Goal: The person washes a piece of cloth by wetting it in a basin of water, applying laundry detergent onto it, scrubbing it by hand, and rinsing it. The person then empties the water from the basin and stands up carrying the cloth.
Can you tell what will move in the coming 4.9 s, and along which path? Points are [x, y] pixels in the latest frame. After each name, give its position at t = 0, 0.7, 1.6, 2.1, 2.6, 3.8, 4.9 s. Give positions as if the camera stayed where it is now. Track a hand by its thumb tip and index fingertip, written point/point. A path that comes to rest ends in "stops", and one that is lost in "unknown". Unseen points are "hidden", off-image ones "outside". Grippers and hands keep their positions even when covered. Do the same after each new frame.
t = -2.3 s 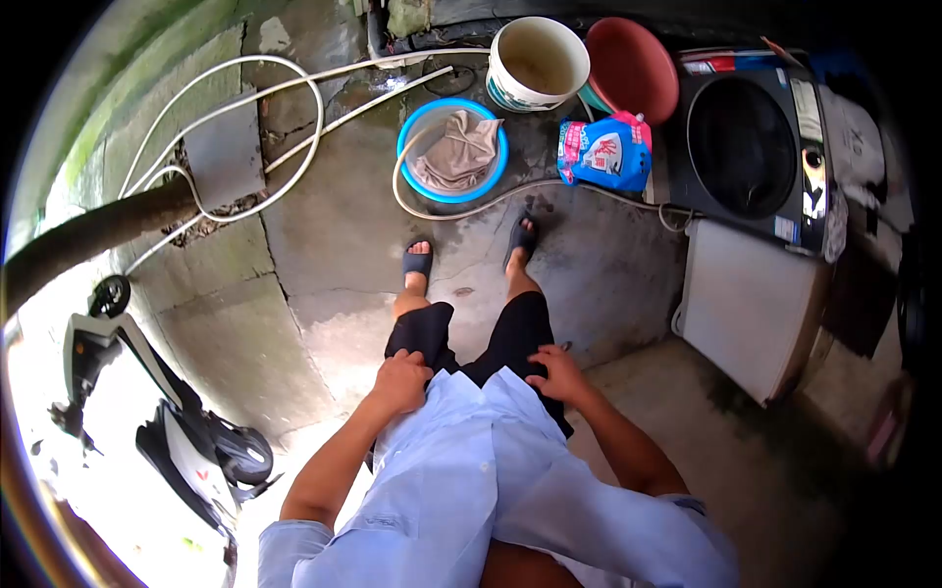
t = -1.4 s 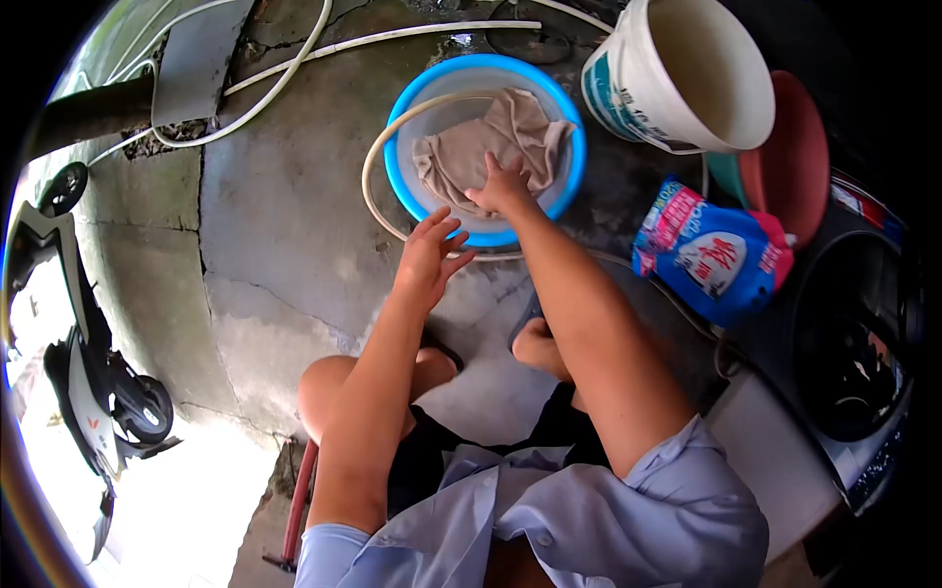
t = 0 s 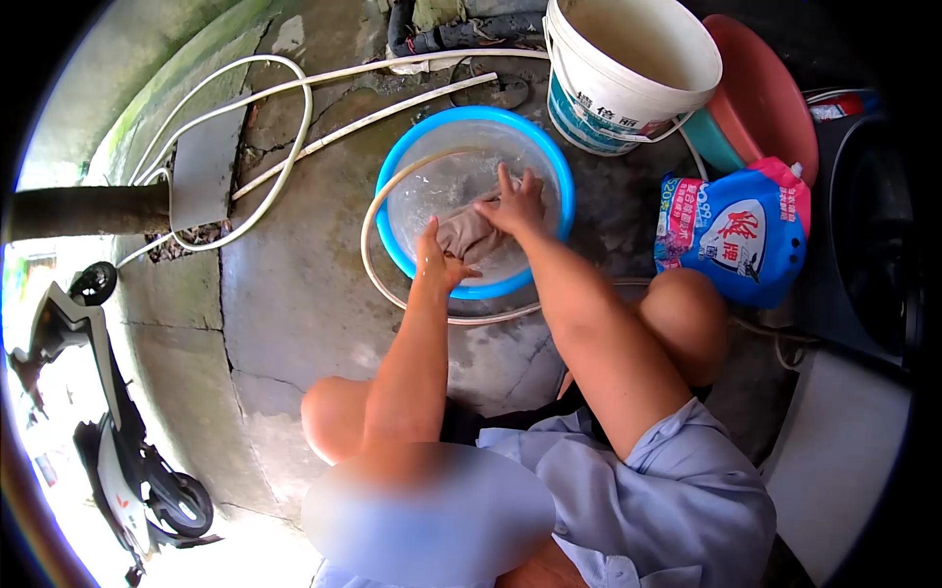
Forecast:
beige cloth: [474, 228] [418, 214] [426, 215] [476, 214] [432, 210] [423, 213] [406, 145]
left hand: [437, 218]/[454, 228] [410, 209]/[439, 200] [393, 211]/[427, 199] [451, 213]/[456, 217] [420, 212]/[453, 213] [396, 211]/[430, 204] [371, 189]/[368, 186]
right hand: [481, 205]/[507, 168] [394, 225]/[407, 228] [372, 236]/[393, 239] [490, 182]/[496, 177] [423, 227]/[432, 228] [386, 246]/[402, 235] [463, 42]/[440, 62]

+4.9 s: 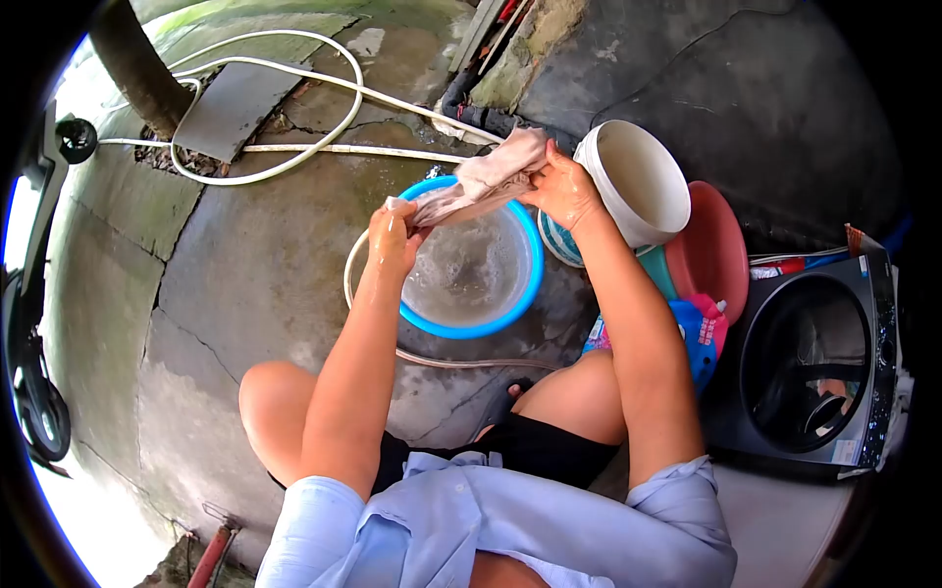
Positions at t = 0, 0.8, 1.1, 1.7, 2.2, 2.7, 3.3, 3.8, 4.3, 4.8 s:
beige cloth: [480, 182] [473, 224] [469, 221] [470, 213] [466, 223] [417, 248] [445, 233] [451, 239] [463, 249] [469, 254]
blue and pink detergent bag: [692, 338] [692, 338] [692, 338] [692, 338] [692, 338] [692, 338] [667, 344] [673, 338] [666, 306] [647, 270]
left hand: [413, 203]/[410, 200] [438, 187]/[454, 183] [444, 212]/[441, 194] [418, 168]/[416, 155] [409, 198]/[414, 179] [410, 200]/[435, 200] [451, 190]/[470, 194] [459, 197]/[479, 202] [465, 198]/[495, 198] [456, 203]/[489, 193]
right hand: [550, 139]/[521, 142] [501, 197]/[493, 187] [519, 160]/[512, 165] [532, 179]/[537, 171] [524, 202]/[532, 190] [446, 237]/[449, 215] [624, 362]/[634, 365] [650, 364]/[657, 363] [697, 371]/[704, 360] [716, 331]/[716, 317]

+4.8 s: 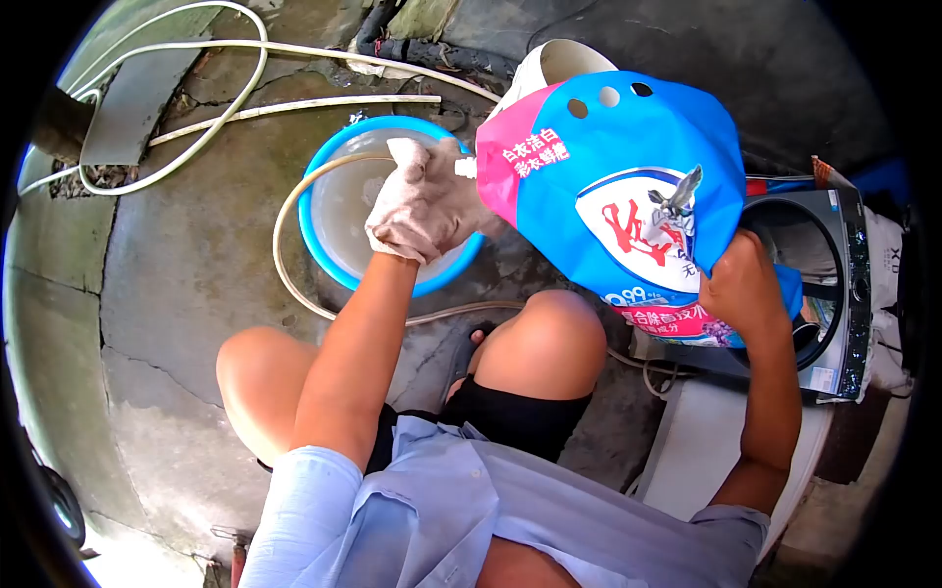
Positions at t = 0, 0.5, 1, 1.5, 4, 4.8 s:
beige cloth: [424, 203] [429, 202] [426, 203] [448, 207] [411, 172] [302, 186]
blue and pink detergent bag: [626, 203] [615, 201] [613, 195] [618, 188] [583, 294] [583, 294]
left hand: [401, 146]/[439, 130] [432, 139]/[484, 145] [451, 148]/[461, 143] [497, 148]/[504, 148] [395, 126]/[438, 122] [290, 168]/[317, 159]
right hand: [707, 269]/[706, 255] [716, 252]/[710, 252] [723, 252]/[712, 247] [729, 231]/[716, 222] [482, 109]/[452, 114] [298, 189]/[305, 162]

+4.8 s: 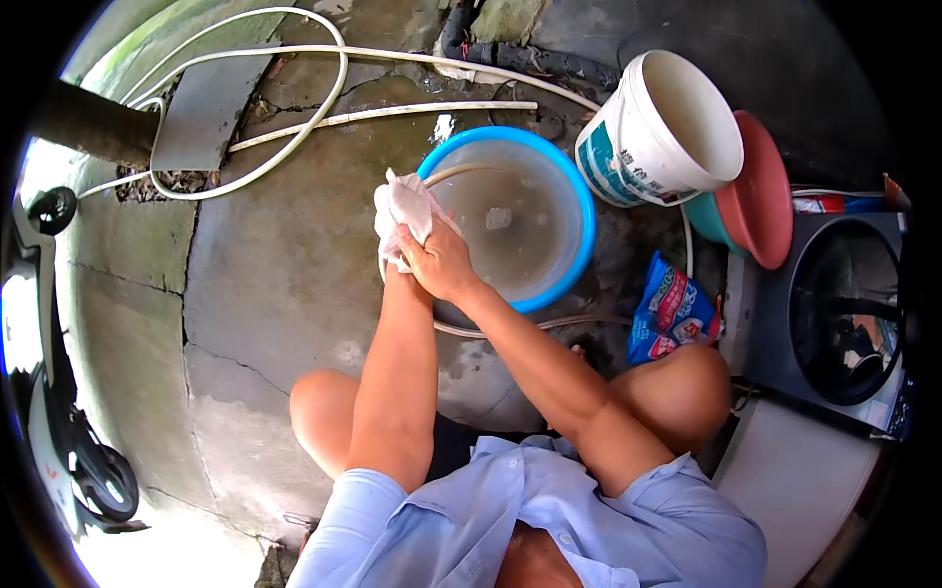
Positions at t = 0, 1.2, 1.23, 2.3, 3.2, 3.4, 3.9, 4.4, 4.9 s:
beige cloth: [408, 213] [505, 199] [510, 197] [493, 207] [374, 233] [413, 235] [424, 238] [361, 266] [369, 258]
tan water hose: [464, 332] [464, 332] [464, 332] [464, 332] [464, 332] [464, 332] [464, 332] [404, 291] [396, 271]
left hand: [392, 191]/[421, 180] [465, 202]/[486, 184] [464, 201]/[489, 185] [483, 222]/[489, 213] [374, 213]/[391, 207] [402, 216]/[428, 207] [411, 208]/[444, 210] [332, 239]/[347, 237] [341, 229]/[356, 225]
right hand: [406, 222]/[411, 191] [546, 154]/[540, 152] [555, 149]/[547, 148] [497, 185]/[493, 198] [390, 239]/[399, 204] [415, 195]/[419, 182] [419, 205]/[417, 212] [422, 168]/[425, 156] [410, 139]/[413, 135]

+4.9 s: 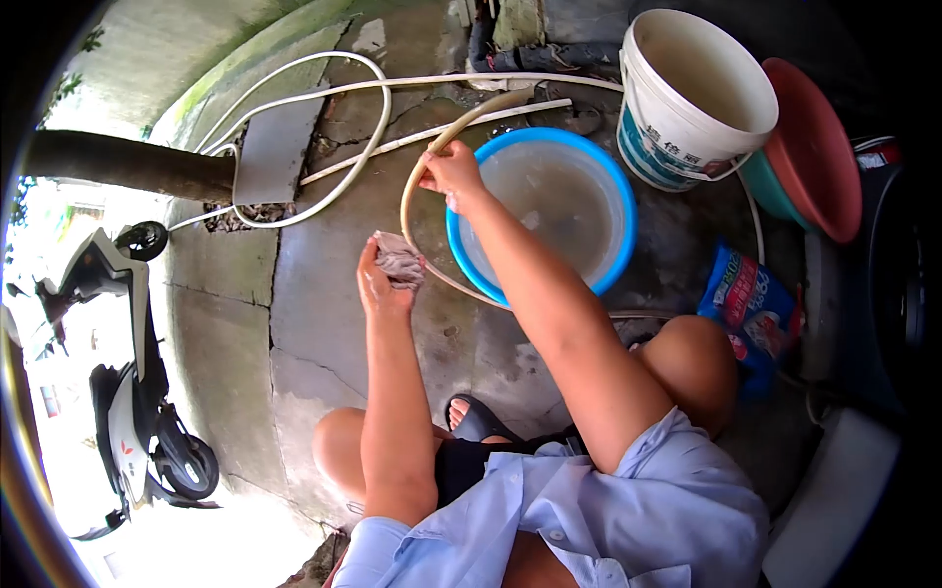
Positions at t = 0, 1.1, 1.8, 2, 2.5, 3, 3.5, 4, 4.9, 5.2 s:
beige cloth: [399, 262] [436, 218] [351, 258] [327, 249] [312, 252] [349, 244] [361, 234] [350, 229] [349, 229] [357, 238]
tan water hose: [439, 275] [557, 122] stops
left hand: [371, 239]/[386, 234] [418, 208]/[434, 192] [334, 247]/[352, 238] [317, 238]/[336, 223] [306, 229]/[328, 215] [323, 238]/[341, 229] [325, 226]/[332, 217] [312, 222]/[335, 214] [319, 224]/[335, 217] [337, 225]/[350, 213]
right hand: [424, 155]/[429, 151] [437, 203]/[435, 205] [334, 239]/[334, 218] [320, 256]/[318, 229] [301, 243]/[303, 226] [328, 222]/[324, 210] [346, 218]/[342, 216] [347, 230]/[342, 225] [342, 225]/[338, 222] [334, 201]/[335, 185]

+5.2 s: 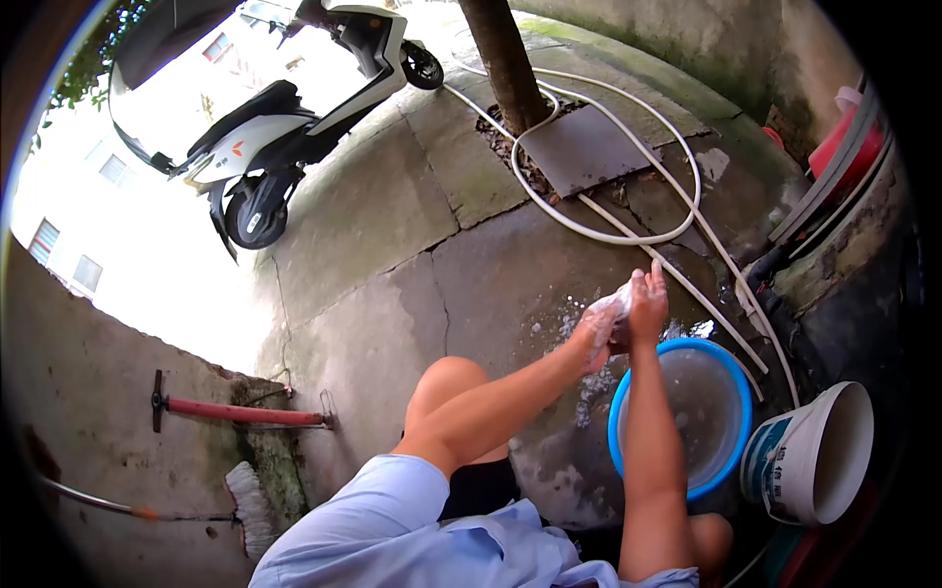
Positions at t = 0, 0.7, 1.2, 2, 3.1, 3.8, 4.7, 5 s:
beige cloth: [615, 312] [595, 294] [595, 290] [596, 269] [608, 324] [603, 279] [599, 292] [595, 302]
left hand: [621, 293]/[632, 294] [593, 260]/[598, 266] [590, 271]/[602, 285] [593, 273]/[599, 280] [606, 289]/[618, 296] [595, 269]/[612, 281] [600, 281]/[614, 281] [597, 265]/[606, 279]
right hand: [634, 275]/[639, 264] [590, 295]/[598, 279] [603, 292]/[610, 277] [605, 290]/[614, 279] [625, 288]/[622, 299] [608, 284]/[609, 293] [604, 300]/[611, 285] [599, 307]/[598, 304]

